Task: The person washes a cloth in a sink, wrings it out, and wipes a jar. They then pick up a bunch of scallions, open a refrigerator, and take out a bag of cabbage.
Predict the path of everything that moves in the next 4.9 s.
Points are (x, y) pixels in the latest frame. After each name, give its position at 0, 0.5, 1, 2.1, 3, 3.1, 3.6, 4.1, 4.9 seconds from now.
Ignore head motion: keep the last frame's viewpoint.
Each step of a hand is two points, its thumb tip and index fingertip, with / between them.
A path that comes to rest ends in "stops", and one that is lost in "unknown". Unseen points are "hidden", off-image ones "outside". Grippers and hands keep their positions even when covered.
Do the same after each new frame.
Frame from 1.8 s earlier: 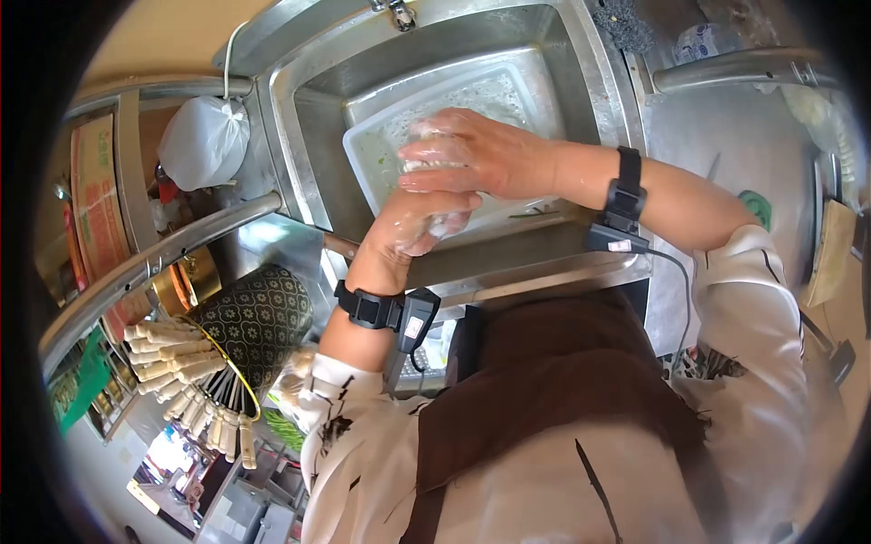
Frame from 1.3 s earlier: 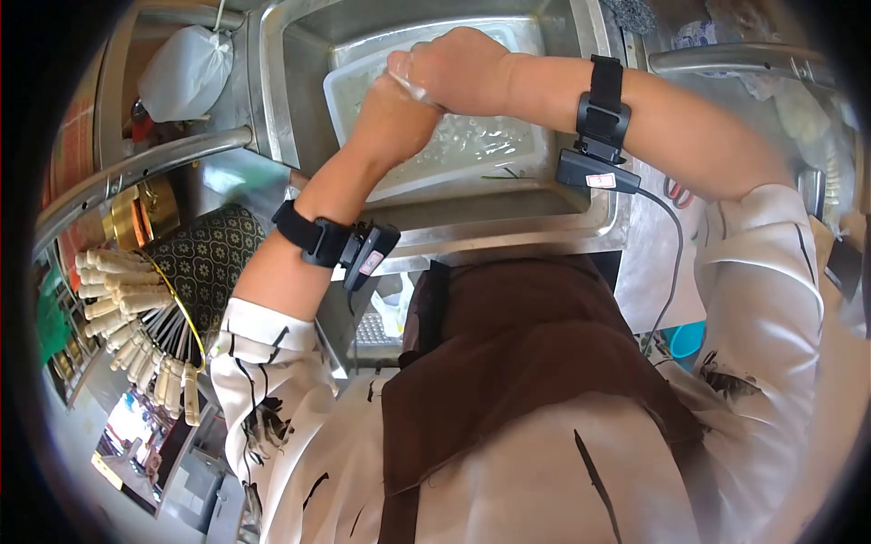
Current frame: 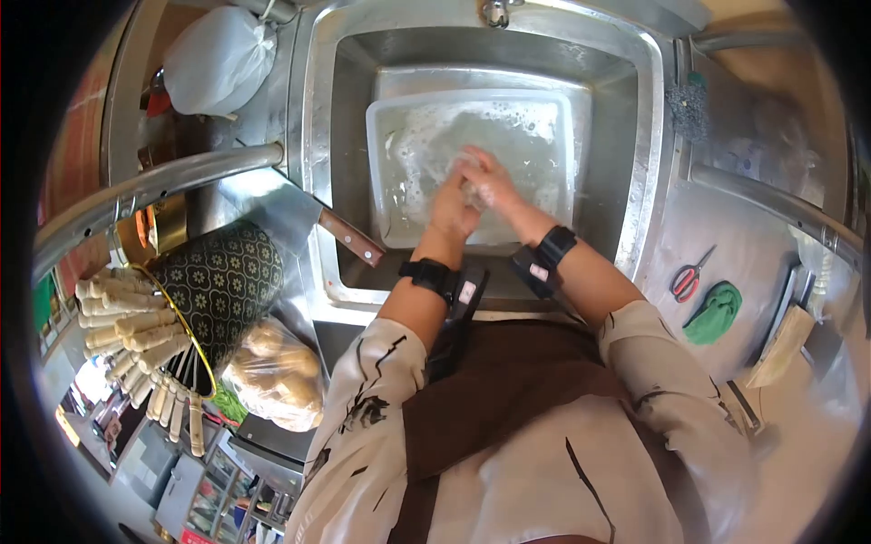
white cloth: (470, 186) (456, 131) (471, 152) (475, 183) (485, 172) (487, 172) (509, 186) (486, 208) (484, 188)
left hand: (461, 167)/(474, 163) (460, 144)/(476, 131) (460, 138)/(471, 122) (508, 217)/(506, 209) (497, 185)/(485, 178) (492, 175)/(479, 165) (505, 200)/(506, 164) (464, 194)/(467, 190) (458, 159)/(489, 153)
right hand: (462, 160)/(462, 153) (459, 154)/(464, 127) (472, 164)/(468, 132) (516, 207)/(481, 190) (497, 170)/(494, 158) (500, 176)/(497, 162) (505, 214)/(499, 192) (509, 208)/(496, 174) (484, 174)/(468, 156)

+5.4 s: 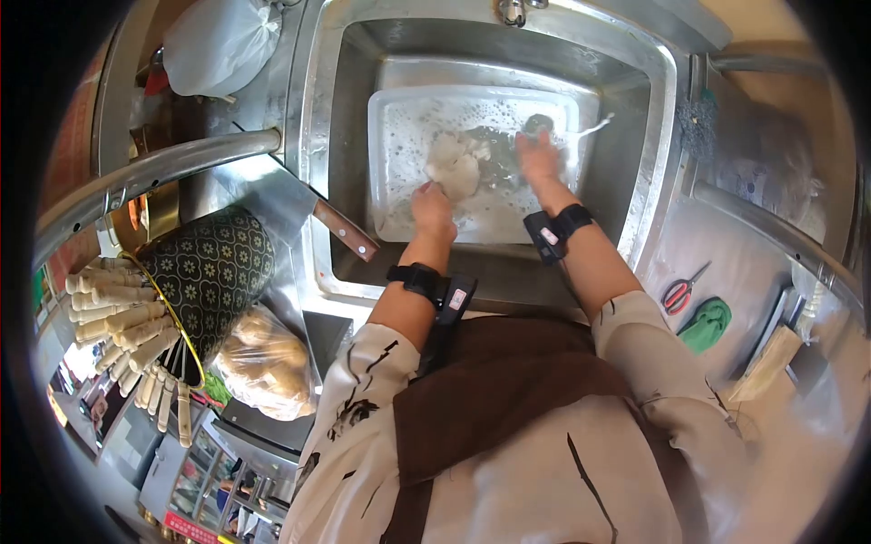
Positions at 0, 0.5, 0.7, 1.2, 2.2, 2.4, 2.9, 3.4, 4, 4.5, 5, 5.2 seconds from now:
white cloth: (456, 165) (484, 162) (459, 145) (454, 155) (441, 184) (448, 180) (464, 169) (513, 226) (503, 228) (510, 210) (464, 171) (495, 169)
left hand: (434, 181)/(434, 177) (456, 139)/(483, 139) (455, 144)/(481, 140) (460, 160)/(474, 132) (452, 160)/(462, 128) (483, 166)/(501, 140) (474, 167)/(494, 139) (541, 265)/(537, 254) (504, 229)/(496, 214) (493, 210)/(495, 191) (439, 172)/(447, 170) (454, 180)/(442, 184)
right hand: (516, 135)/(537, 134) (479, 136)/(472, 132) (478, 148)/(480, 133) (468, 154)/(469, 120) (462, 191)/(462, 150) (491, 155)/(492, 118) (465, 174)/(464, 139) (527, 234)/(493, 233) (516, 228)/(512, 216) (504, 240)/(500, 226) (531, 170)/(525, 163) (525, 145)/(526, 124)

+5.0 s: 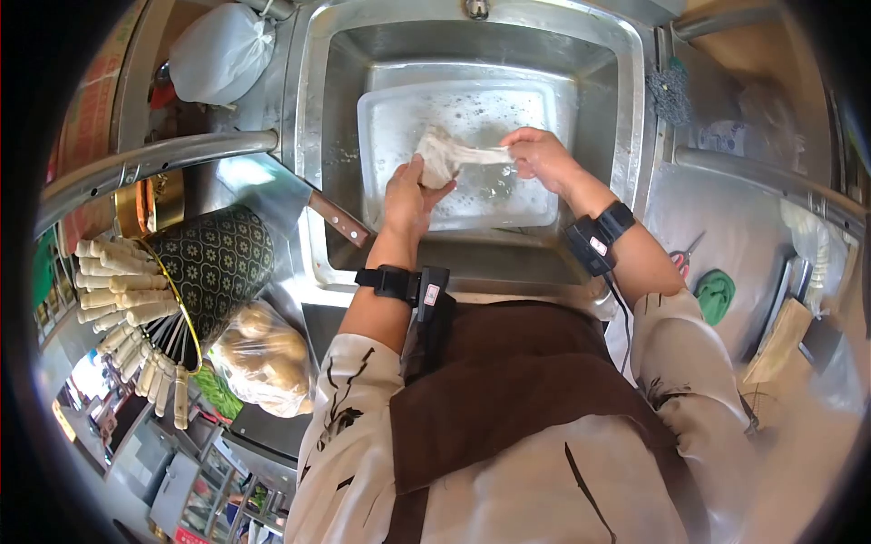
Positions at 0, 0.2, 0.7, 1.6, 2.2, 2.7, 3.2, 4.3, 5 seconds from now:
white cloth: (446, 155) (477, 154) (473, 168) (474, 159) (452, 151) (468, 111) (464, 105) (475, 100) (475, 58)
left hand: (422, 156)/(430, 157) (440, 167)/(430, 175) (454, 161)/(449, 164) (452, 128)/(466, 133) (448, 137)/(465, 136) (457, 115)/(475, 105) (487, 123)/(486, 102) (489, 116)/(470, 84) (465, 37)/(482, 42)
right hand: (510, 149)/(504, 144) (503, 129)/(503, 110) (490, 159)/(495, 152) (475, 122)/(479, 126) (444, 156)/(448, 147) (476, 97)/(477, 80) (489, 112)/(478, 69) (490, 103)/(486, 55) (493, 62)/(501, 41)

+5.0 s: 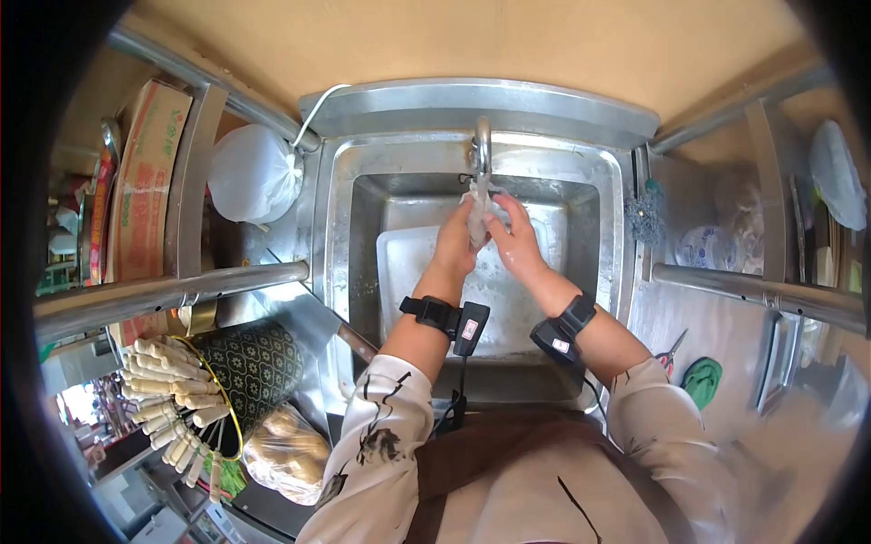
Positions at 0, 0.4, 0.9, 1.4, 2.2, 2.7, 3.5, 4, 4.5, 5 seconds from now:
white cloth: (478, 218) (478, 230) (483, 221) (494, 215) (484, 221) (477, 226) (488, 219) (493, 215) (471, 221) (458, 228)
left hand: (469, 198)/(482, 199) (470, 211)/(469, 207) (457, 210)/(465, 212) (471, 213)/(485, 209) (468, 218)/(484, 208) (497, 243)/(498, 229) (492, 249)/(488, 234) (504, 240)/(487, 213) (461, 212)/(466, 212) (437, 209)/(453, 210)
right hand: (492, 219)/(499, 197) (490, 218)/(488, 218) (506, 211)/(504, 210) (485, 215)/(496, 201) (499, 201)/(499, 188) (497, 229)/(496, 194) (493, 245)/(492, 233) (499, 226)/(498, 214) (484, 206)/(484, 209) (472, 207)/(465, 207)

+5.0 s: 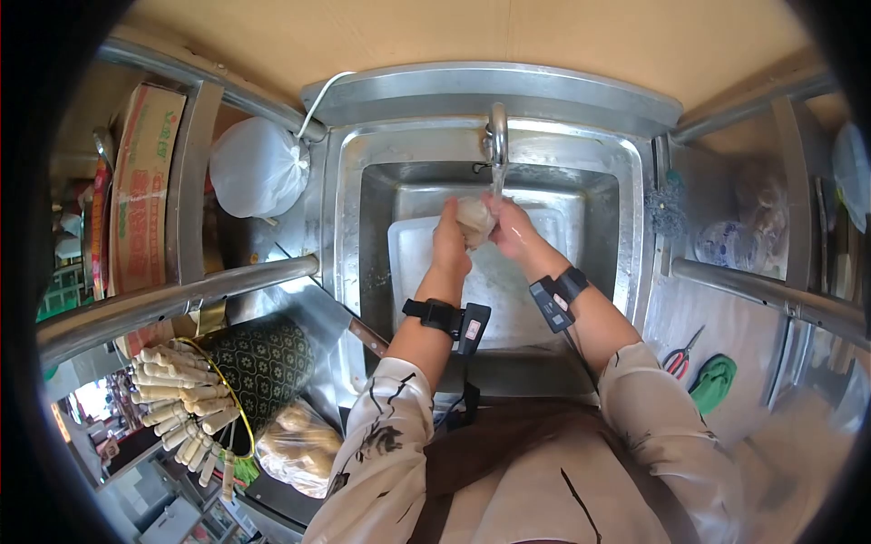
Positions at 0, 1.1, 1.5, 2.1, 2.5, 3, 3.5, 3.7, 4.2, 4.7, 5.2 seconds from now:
white cloth: (472, 219) (507, 204) (504, 224) (497, 262) (498, 239) (499, 214) (497, 217) (502, 218) (503, 217) (496, 218) (506, 211)
left hand: (451, 200)/(467, 200) (495, 207)/(510, 200) (486, 204)/(504, 198) (526, 259)/(527, 245) (507, 257)/(501, 246) (507, 225)/(490, 207) (463, 202)/(465, 207) (461, 199)/(476, 206) (475, 193)/(495, 193) (461, 203)/(485, 202) (493, 211)/(512, 206)
right hand: (487, 197)/(479, 197) (520, 185)/(522, 182) (501, 205)/(502, 187) (517, 247)/(491, 225) (512, 253)/(510, 238) (516, 214)/(513, 199) (526, 210)/(521, 200) (534, 202)/(526, 194) (526, 204)/(511, 194) (527, 196)/(509, 201) (511, 194)/(518, 186)

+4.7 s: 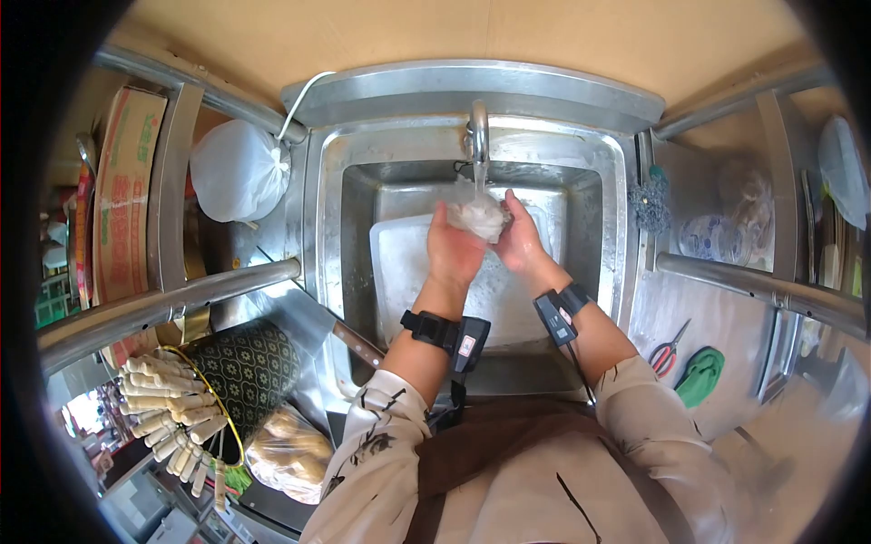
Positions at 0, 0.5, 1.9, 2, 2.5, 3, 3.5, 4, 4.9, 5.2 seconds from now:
white cloth: (478, 216) (488, 210) (482, 225) (474, 222) (485, 243) (493, 215) (486, 220) (484, 214) stops
left hand: (442, 202)/(466, 200) (474, 209)/(493, 204) (500, 231)/(498, 213) (496, 239)/(495, 218) (516, 265)/(514, 251) (489, 235)/(479, 200) (464, 206)/(474, 211) (453, 205)/(468, 212) (466, 199)/(483, 194) (463, 189)/(487, 180)
right hand: (509, 194)/(491, 199) (493, 191)/(499, 184) (492, 203)/(487, 183) (502, 221)/(498, 183) (500, 254)/(497, 238) (492, 237)/(489, 215) (506, 198)/(505, 200) (485, 210)/(487, 204) (477, 205)/(478, 189) (501, 171)/(495, 155)

